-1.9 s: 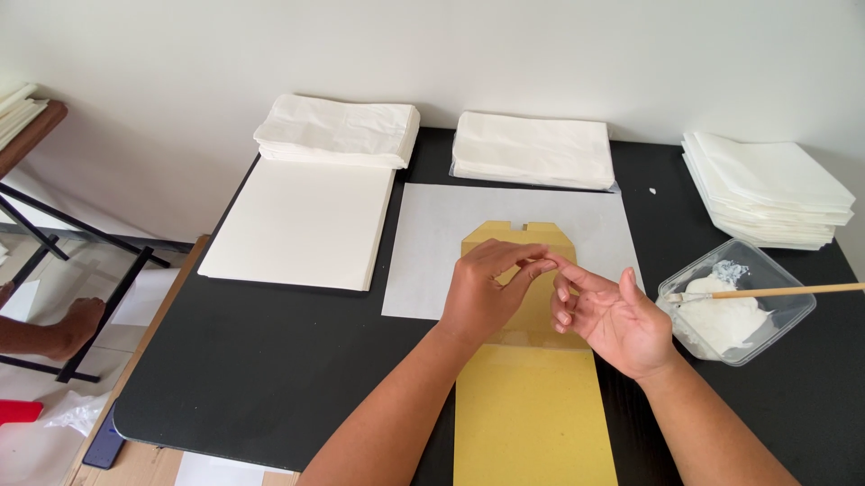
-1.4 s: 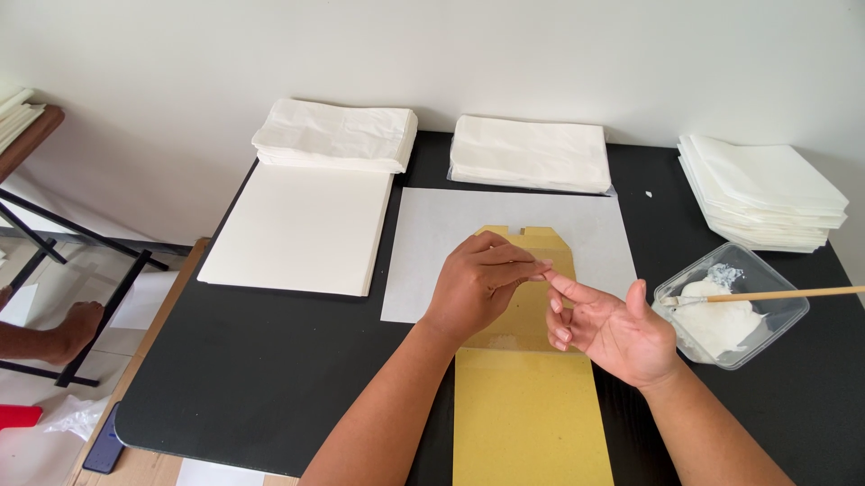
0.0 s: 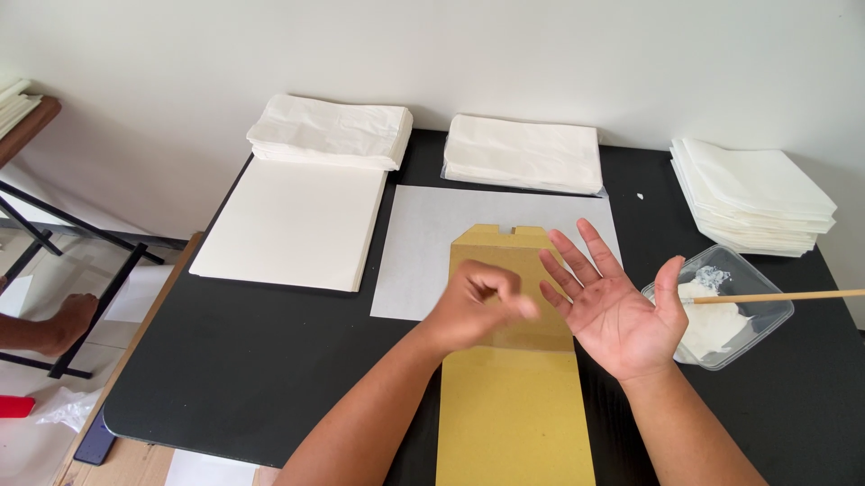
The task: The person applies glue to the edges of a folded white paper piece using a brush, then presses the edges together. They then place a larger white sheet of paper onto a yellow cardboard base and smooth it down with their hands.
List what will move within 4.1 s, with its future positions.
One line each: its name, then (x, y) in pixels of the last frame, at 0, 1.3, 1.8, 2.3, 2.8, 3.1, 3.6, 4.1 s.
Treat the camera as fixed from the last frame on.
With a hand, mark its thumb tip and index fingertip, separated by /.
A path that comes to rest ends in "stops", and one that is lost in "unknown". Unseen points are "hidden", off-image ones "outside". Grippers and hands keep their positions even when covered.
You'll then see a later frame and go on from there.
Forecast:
yellow cardboard template: (511, 351) (511, 351) (510, 348) (502, 335) (502, 329) stops
left hand: (539, 311)/(508, 320) (557, 331)/(539, 329) (520, 444)/(533, 395) outside/(522, 381) (525, 483)/(521, 372) (509, 437)/(502, 337) (467, 366)/(460, 265) (469, 359)/(457, 265)
right hand: (677, 255)/(578, 221) (587, 270)/(572, 248) (565, 273)/(549, 254) (561, 284)/(549, 250) (569, 295)/(539, 257) (543, 300)/(537, 263) (541, 302)/(538, 267) (535, 302)/(534, 268)

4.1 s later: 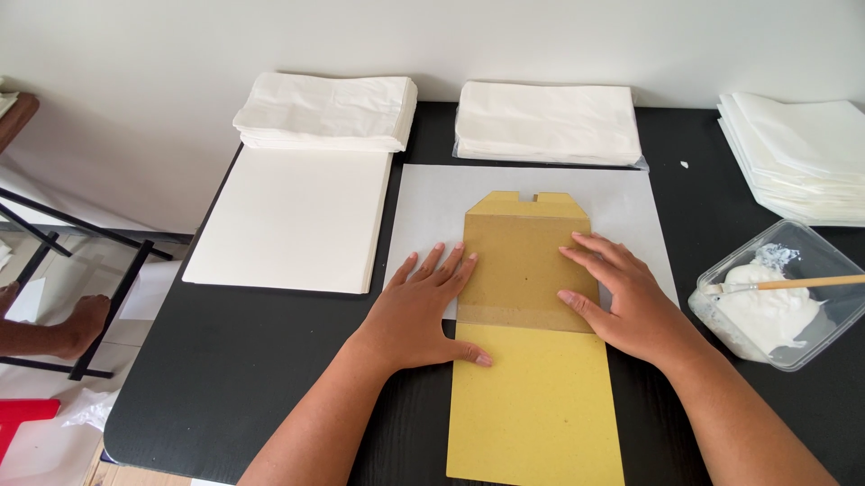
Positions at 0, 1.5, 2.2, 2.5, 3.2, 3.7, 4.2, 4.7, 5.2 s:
left hand: (494, 365)/(474, 256) (431, 263)/(402, 225) (503, 338)/(493, 265) (501, 339)/(491, 267) (499, 336)/(491, 265) (498, 336)/(491, 265) (497, 334)/(490, 261) (496, 341)/(490, 265) (497, 344)/(490, 266)
right hand: (565, 295)/(562, 255) (558, 302)/(554, 260) (587, 272)/(571, 239) (599, 275)/(582, 238) (612, 266)/(622, 228) (607, 258)/(625, 216) (637, 277)/(647, 215) (634, 280)/(657, 211) (646, 273)/(660, 211)

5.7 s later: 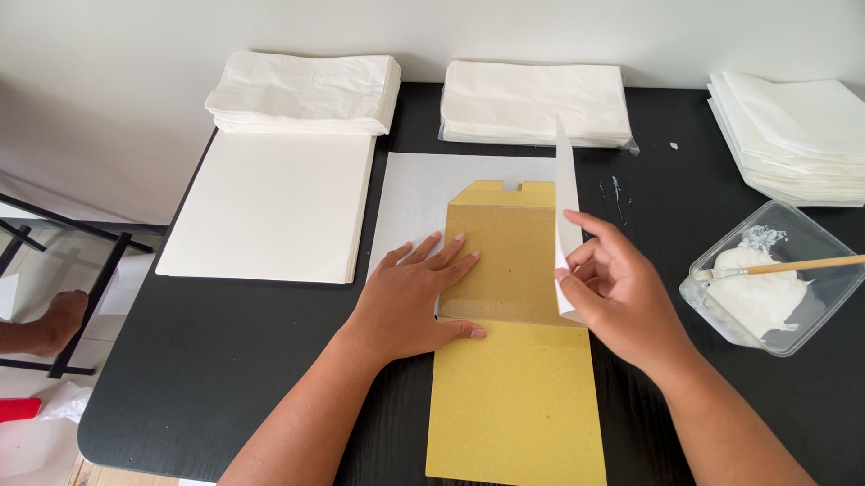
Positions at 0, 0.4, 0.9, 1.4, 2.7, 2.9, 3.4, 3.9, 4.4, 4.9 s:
white paper sheet: (493, 232) (524, 231) (527, 235) (534, 233) (512, 231) stops
left hand: (485, 333)/(475, 256) (515, 268)/(489, 225) (496, 277)/(520, 252) (515, 343)/(501, 254) (528, 350)/(522, 280) (527, 356)/(523, 280) (520, 399)/(471, 257) (502, 413)/(468, 266) (496, 419)/(471, 266) (490, 417)/(471, 261)
right hand: (563, 282)/(568, 215) (531, 297)/(530, 235) (545, 313)/(537, 251) (566, 283)/(554, 238) (573, 275)/(563, 238) (570, 271)/(560, 237) (547, 271)/(540, 237) (561, 259)/(530, 241) (558, 261)/(529, 241) (556, 263)/(528, 239)

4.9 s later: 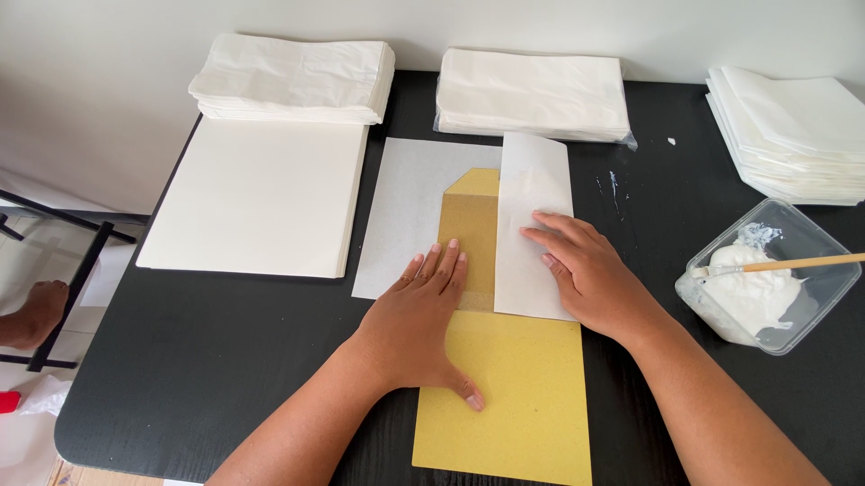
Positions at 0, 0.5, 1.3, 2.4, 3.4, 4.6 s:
left hand: (483, 412)/(465, 254) (485, 411)/(514, 291) (486, 412)/(515, 300) (485, 414)/(514, 299) (487, 412)/(513, 297) (562, 360)/(560, 298)
right hand: (551, 257)/(523, 232) (543, 263)/(520, 234) (541, 263)/(520, 234) (515, 276)/(516, 228) (522, 182)/(512, 165) (518, 201)/(526, 169)

